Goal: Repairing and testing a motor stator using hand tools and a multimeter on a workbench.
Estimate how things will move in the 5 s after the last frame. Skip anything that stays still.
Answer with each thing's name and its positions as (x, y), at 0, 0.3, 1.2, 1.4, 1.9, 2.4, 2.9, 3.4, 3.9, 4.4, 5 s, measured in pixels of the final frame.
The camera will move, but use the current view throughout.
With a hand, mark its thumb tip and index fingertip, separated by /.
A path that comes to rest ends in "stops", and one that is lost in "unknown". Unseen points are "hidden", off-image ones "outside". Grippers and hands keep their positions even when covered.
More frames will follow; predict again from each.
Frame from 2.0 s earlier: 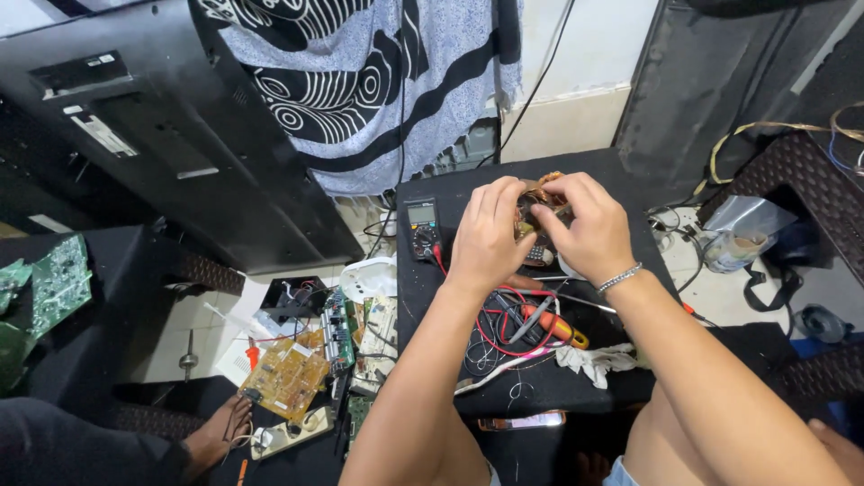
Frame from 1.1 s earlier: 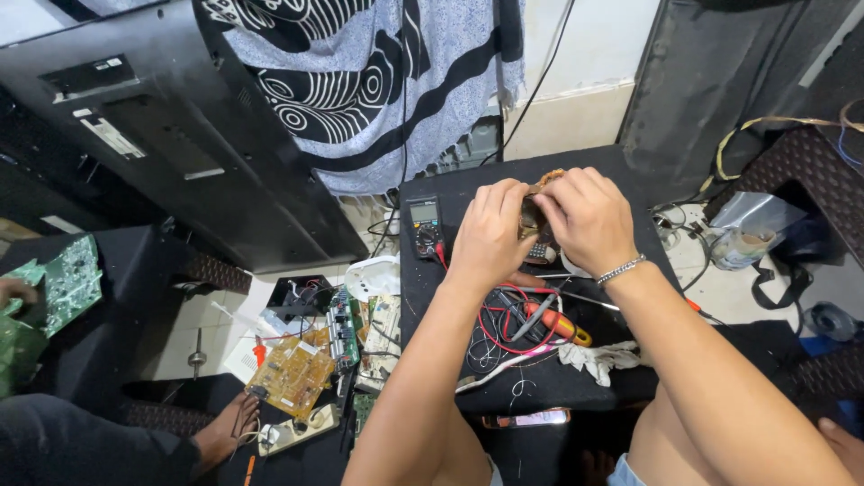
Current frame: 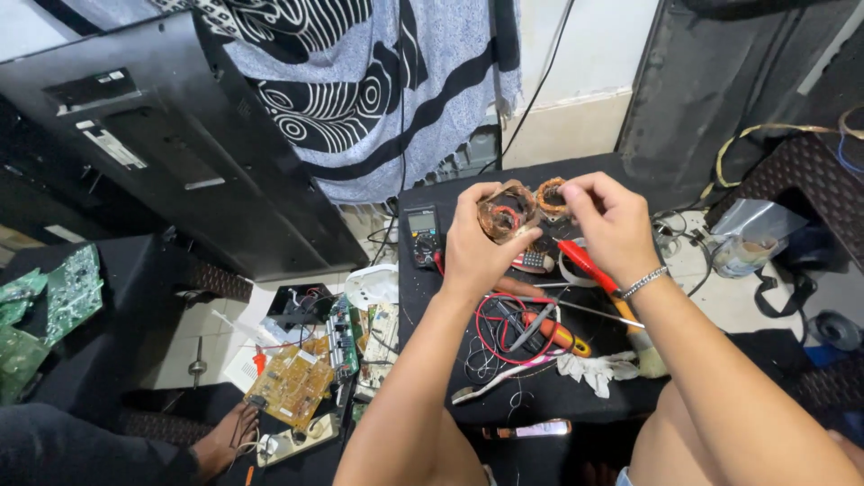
brown square motor stator with copper windings: (508, 212) (533, 220) (538, 221) (543, 219) (537, 220) (527, 210) (491, 201) (489, 206) (508, 216) (511, 223) (501, 222)
left hand: (533, 236)/(495, 191) (561, 243)/(522, 212) (567, 251)/(516, 198) (572, 252)/(517, 192) (566, 252)/(512, 191) (548, 230)/(494, 185) (493, 190)/(464, 194) (472, 179)/(476, 199) (498, 189)/(493, 209) (491, 189)/(497, 217) (481, 188)/(490, 217)
right hand: (568, 191)/(556, 196) (556, 192)/(540, 191) (515, 213)/(524, 208) (513, 216)/(520, 210) (516, 213)/(519, 210) (554, 199)/(543, 205) (548, 217)/(545, 238) (550, 207)/(545, 190) (526, 203)/(527, 203) (527, 217)/(525, 215) (513, 224)/(500, 223)

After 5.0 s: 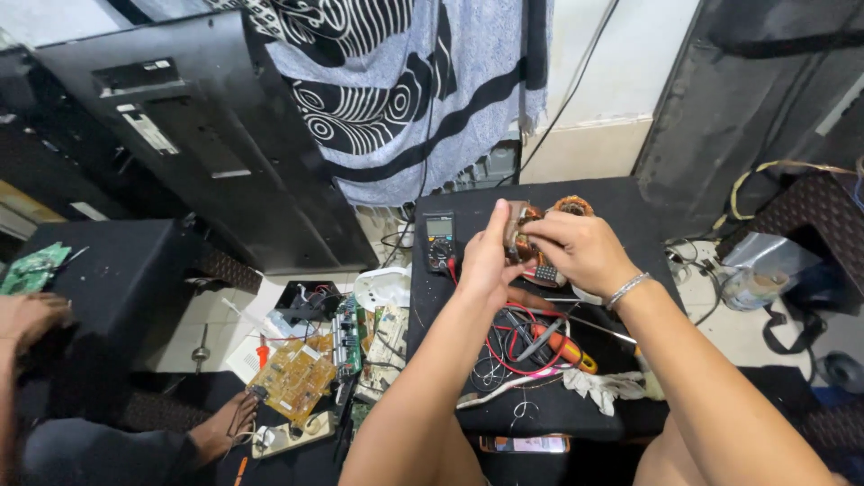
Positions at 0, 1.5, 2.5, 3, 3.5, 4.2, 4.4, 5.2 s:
brown square motor stator with copper windings: (520, 231) (533, 214) (516, 219) (541, 245) (513, 224) (562, 264) (572, 264) (510, 212)
left hand: (505, 196)/(509, 226) (541, 222)/(525, 184) (524, 240)/(509, 177) (539, 268)/(547, 205) (520, 247)/(510, 201) (577, 261)/(560, 255) (574, 253)/(556, 252) (493, 198)/(503, 205)
right hand: (532, 234)/(520, 231) (565, 224)/(551, 218) (588, 209)/(586, 226) (680, 162)/(669, 184) (582, 235)/(574, 236) (579, 205)/(564, 205) (600, 199)/(584, 199) (553, 239)/(571, 248)

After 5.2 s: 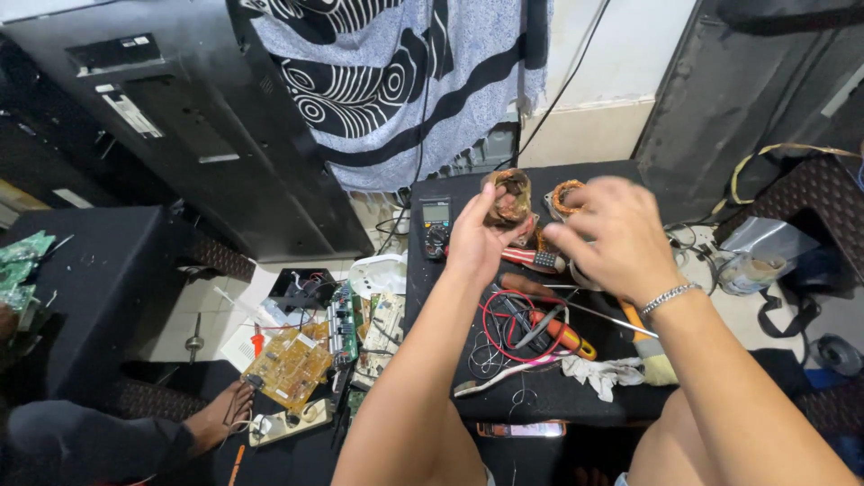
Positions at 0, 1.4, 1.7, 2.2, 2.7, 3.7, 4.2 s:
brown square motor stator with copper windings: (508, 197) (530, 209) (538, 204) (547, 205) (540, 208) (571, 200) (607, 182)
left hand: (490, 182)/(500, 190) (521, 199)/(526, 200) (527, 200)/(531, 206) (524, 204)/(521, 206) (521, 201)/(520, 218) (490, 199)/(498, 205) (543, 224)/(550, 224)
right hand: (551, 224)/(569, 233) (547, 221)/(538, 213) (537, 219)/(542, 212) (552, 216)/(557, 210) (546, 227)/(548, 219) (601, 193)/(592, 192) (640, 173)/(617, 163)

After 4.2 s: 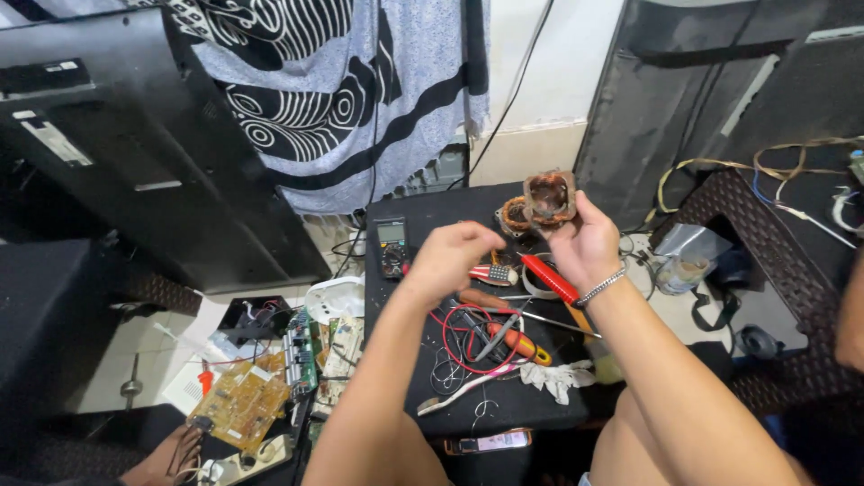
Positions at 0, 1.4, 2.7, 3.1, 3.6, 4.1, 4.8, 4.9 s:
brown square motor stator with copper windings: (549, 197) (501, 212) (491, 196) (477, 208) (481, 219) (480, 226) (491, 237) (491, 238)
left hand: (493, 239)/(500, 239) (488, 220)/(489, 206) (477, 215)/(462, 197) (460, 211)/(453, 206) (458, 213)/(467, 213) (468, 215)/(470, 217) (484, 241)/(472, 215) (485, 242)/(471, 216)
right hand: (577, 188)/(556, 180) (529, 206)/(518, 210) (491, 226)/(532, 188) (509, 218)/(511, 218) (499, 217)/(500, 218) (492, 226)/(499, 233) (483, 233)/(488, 221) (482, 238)/(490, 226)

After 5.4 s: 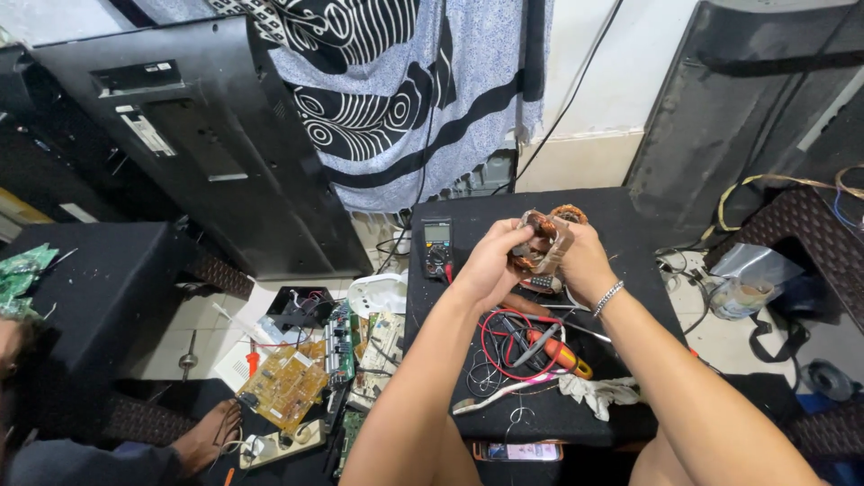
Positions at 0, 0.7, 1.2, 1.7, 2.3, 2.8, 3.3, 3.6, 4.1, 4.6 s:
brown square motor stator with copper windings: (539, 243) (510, 223) (452, 212) (508, 224) (505, 225) (533, 227) (528, 227) (519, 220) (521, 225) (525, 229)
left hand: (533, 229)/(526, 225) (496, 208)/(492, 216) (436, 214)/(445, 210) (493, 208)/(503, 213) (489, 222)/(496, 229) (521, 218)/(510, 213) (515, 218)/(502, 213) (516, 224)/(499, 212) (519, 232)/(504, 210) (524, 241)/(511, 210)
right hand: (528, 239)/(530, 238) (603, 201)/(598, 214) (649, 192)/(665, 218) (540, 225)/(533, 196) (535, 238)/(529, 236) (550, 239)/(546, 239) (559, 221)/(555, 214) (546, 238)/(532, 232) (533, 256)/(537, 255) (522, 259)/(524, 257)

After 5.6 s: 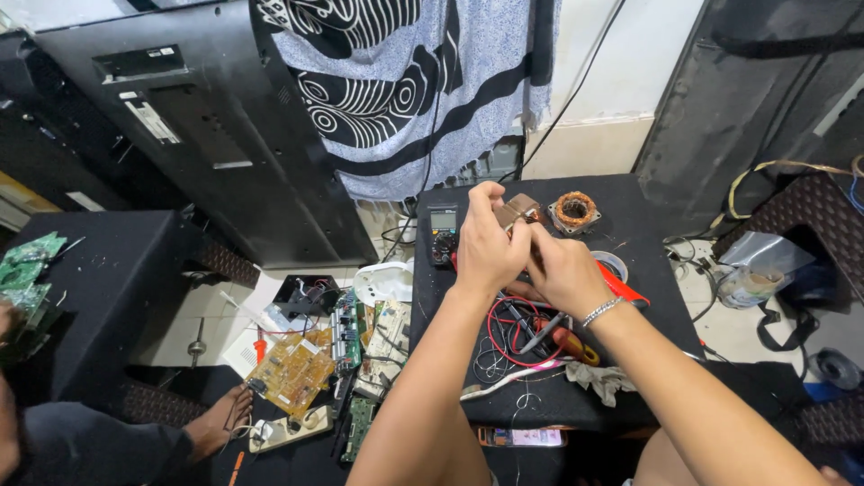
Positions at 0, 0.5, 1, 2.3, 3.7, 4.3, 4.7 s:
brown square motor stator with copper windings: (516, 215) (494, 211) (512, 214) (531, 212) (522, 213) (529, 216) (542, 224)
left hand: (515, 223)/(497, 191) (489, 214)/(468, 189) (510, 218)/(494, 187) (531, 212)/(509, 192) (497, 192)/(483, 184) (529, 212)/(502, 188) (538, 226)/(520, 192)
right hand: (526, 254)/(533, 250) (563, 228)/(565, 229) (600, 200)/(605, 193) (559, 223)/(558, 220) (555, 236)/(551, 221) (585, 264)/(575, 243) (539, 228)/(538, 213)

